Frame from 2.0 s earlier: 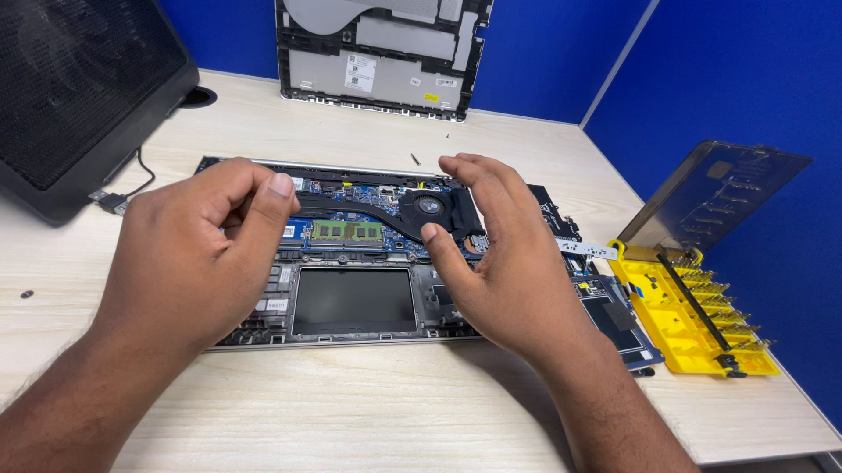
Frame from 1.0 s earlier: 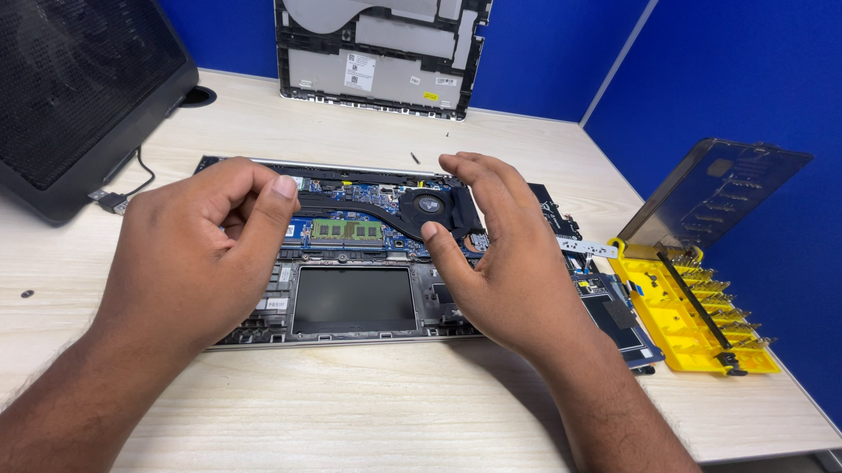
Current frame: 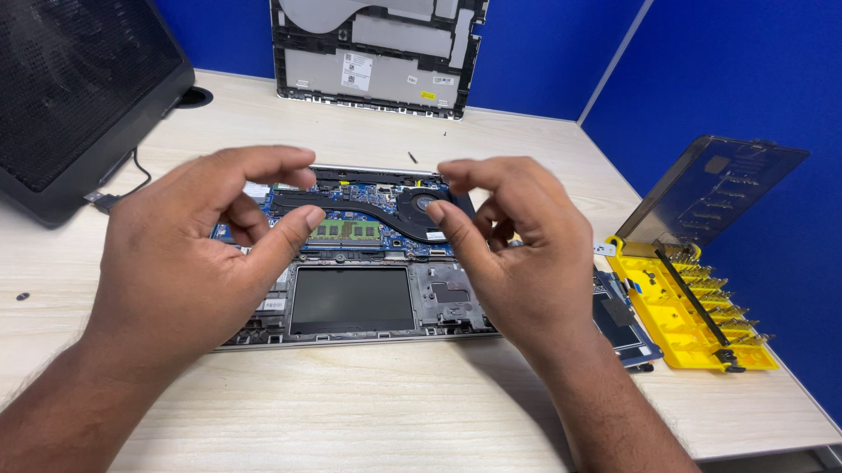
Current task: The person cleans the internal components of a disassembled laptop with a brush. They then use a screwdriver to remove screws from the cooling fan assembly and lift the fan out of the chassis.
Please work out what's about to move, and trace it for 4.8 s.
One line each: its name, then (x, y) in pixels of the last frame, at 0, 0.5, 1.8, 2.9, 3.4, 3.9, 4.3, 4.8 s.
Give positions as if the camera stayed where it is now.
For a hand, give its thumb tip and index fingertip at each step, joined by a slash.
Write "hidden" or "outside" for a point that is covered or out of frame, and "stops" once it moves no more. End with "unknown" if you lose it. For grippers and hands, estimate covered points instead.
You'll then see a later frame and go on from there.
wooden paintbrush with red tip: hidden (531, 253) (531, 198) (471, 126) (279, 107) (183, 142) (244, 134) (301, 186)
left hand: (312, 222)/(300, 176) (260, 176)/(267, 190) (342, 205)/(318, 174) (165, 180)/(217, 136) (138, 165)/(185, 112) (172, 176)/(188, 124) (154, 166)/(187, 112) (152, 185)/(191, 118)
right hand: (435, 208)/(447, 179) (507, 210)/(539, 196) (514, 195)/(508, 204) (425, 161)/(459, 126) (251, 159)/(274, 102) (152, 203)/(186, 130) (205, 173)/(242, 115) (280, 240)/(295, 182)

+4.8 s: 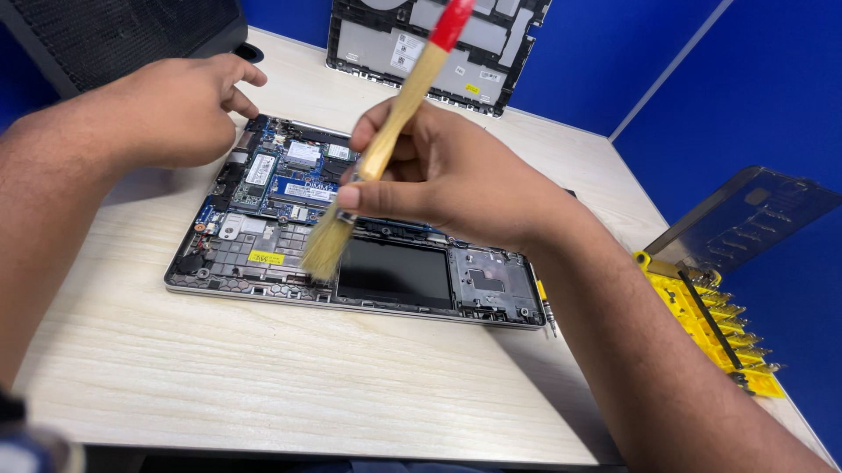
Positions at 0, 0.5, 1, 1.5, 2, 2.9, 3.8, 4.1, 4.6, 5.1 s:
wooden paintbrush with red tip: (376, 155) (423, 85) (499, 123) (574, 124) (627, 158) (611, 211) (587, 189) (724, 301) (695, 386) (644, 343)
black laptop battery stacked with a circuit board: (608, 280) (608, 280) (608, 280) (608, 280) (608, 280) (608, 280) (608, 280) (608, 280) (603, 282) (604, 262)
narrow silver strip: (590, 240) (590, 240) (590, 240) (590, 240) (590, 240) (590, 239) (587, 225) (585, 161) stops
left hand: (199, 136)/(244, 75) (241, 128)/(286, 71) (302, 160)/(304, 86) (303, 166)/(312, 94) (308, 170)/(312, 99) (316, 181)/(326, 124) (343, 202)/(357, 148) (344, 204)/(357, 155) (382, 255)/(394, 206) (408, 255)/(420, 198)
right hand: (345, 206)/(360, 151) (378, 108)/(408, 78) (470, 145)/(483, 119) (533, 136)/(557, 120) (593, 173)/(616, 173) (599, 249)/(616, 243) (574, 224)/(608, 225) (666, 315)/(698, 329) (657, 400)/(676, 381) (635, 367)/(645, 334)

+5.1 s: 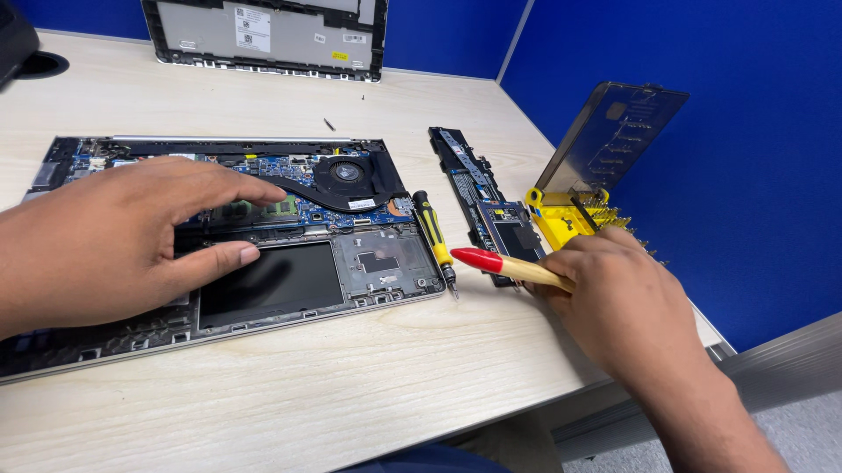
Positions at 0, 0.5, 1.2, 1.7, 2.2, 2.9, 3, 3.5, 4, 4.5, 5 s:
wooden paintbrush with red tip: (547, 277) (478, 201) (459, 158) (467, 207) (481, 262) stops
yellow screwdriver bit case with clear lid: (584, 213) (584, 213) (584, 213) (584, 213) (584, 213) (584, 213) (584, 213) (584, 213) (577, 228) (594, 223) (571, 182)
black laptop battery stacked with a circuit board: (488, 210) (468, 160) (462, 126) (467, 133) (467, 133) (467, 133) (467, 134) (462, 125) stops
left hand: (277, 255)/(282, 190) (245, 245)/(259, 189) (245, 249)/(271, 182) (255, 254)/(270, 195) (248, 251)/(261, 193) (243, 248)/(266, 184) (241, 250)/(265, 184) (242, 253)/(258, 193) (254, 262)/(268, 199) (254, 281)/(264, 233) (244, 280)/(259, 231)
right hand: (541, 303)/(547, 268) (500, 211)/(499, 209) (490, 173)/(494, 169) (494, 226)/(492, 231) (476, 177)/(482, 183) (477, 151)/(507, 150) (471, 149)/(505, 153) (448, 143)/(499, 133) (567, 285)/(633, 234) (575, 299)/(649, 250) (548, 241)/(615, 201)

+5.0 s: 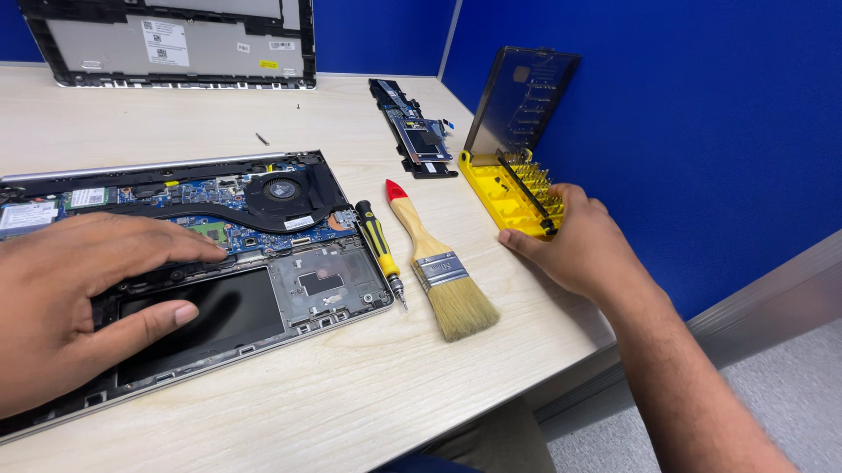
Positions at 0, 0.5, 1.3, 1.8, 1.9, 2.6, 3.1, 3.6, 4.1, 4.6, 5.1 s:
yellow and black screwdriver: (380, 251) (380, 251) (380, 251) (380, 251) (380, 251) (379, 217) (260, 114) (259, 112) (252, 112) (233, 115) (244, 113)
yellow screwdriver bit case with clear lid: (513, 180) (488, 150) (469, 131) (447, 127) stops
left hand: (189, 309)/(203, 255) (201, 308)/(218, 249) (205, 308)/(226, 246) (209, 300)/(223, 244) (211, 298)/(223, 244) (212, 276)/(223, 231) (209, 207)/(217, 195) (212, 238)/(214, 221) (216, 234)/(210, 222) (210, 238)/(209, 222) (210, 238)/(210, 223)
right hand: (503, 237)/(564, 193) (476, 204)/(535, 165) (457, 177)/(511, 141) (404, 181)/(424, 180) (367, 203)/(396, 196) (361, 196)/(373, 167) (271, 101)/(279, 44) (274, 108)/(281, 42) (270, 112)/(274, 45) (247, 125)/(253, 56) (259, 118)/(263, 49)

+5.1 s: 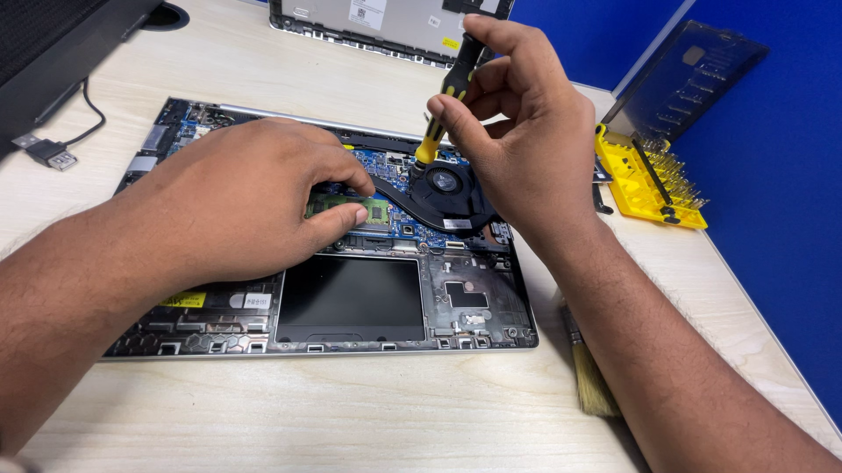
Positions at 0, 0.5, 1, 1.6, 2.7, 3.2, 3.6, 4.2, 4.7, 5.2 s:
right hand: (437, 101)/(473, 26) (425, 107)/(463, 37) (428, 108)/(461, 33) (439, 92)/(465, 22) (432, 94)/(450, 31) (442, 100)/(452, 25) (447, 101)/(455, 22) (436, 91)/(459, 29) (450, 97)/(465, 29) (437, 98)/(459, 19)

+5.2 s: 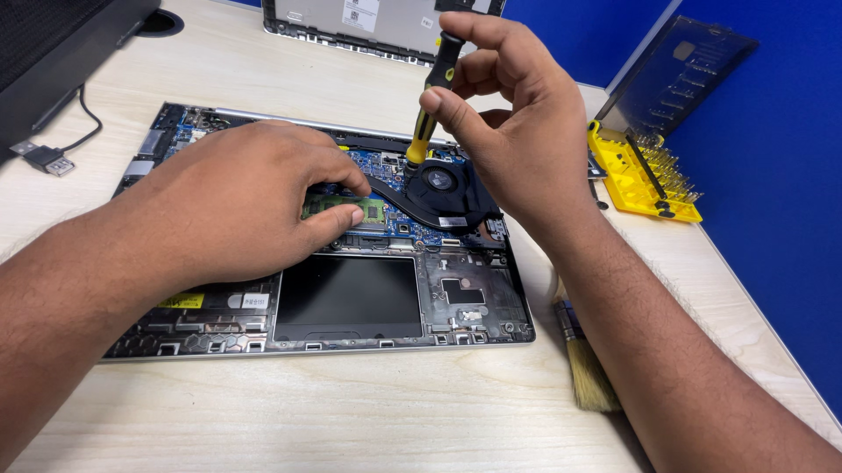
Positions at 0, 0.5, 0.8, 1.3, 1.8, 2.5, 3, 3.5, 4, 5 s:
right hand: (426, 99)/(446, 21) (435, 102)/(448, 19) (426, 102)/(438, 16) (417, 114)/(441, 16) (428, 114)/(453, 19) (440, 104)/(474, 11) (437, 107)/(468, 16) (435, 112)/(465, 21) (434, 111)/(464, 21) (422, 103)/(447, 29)

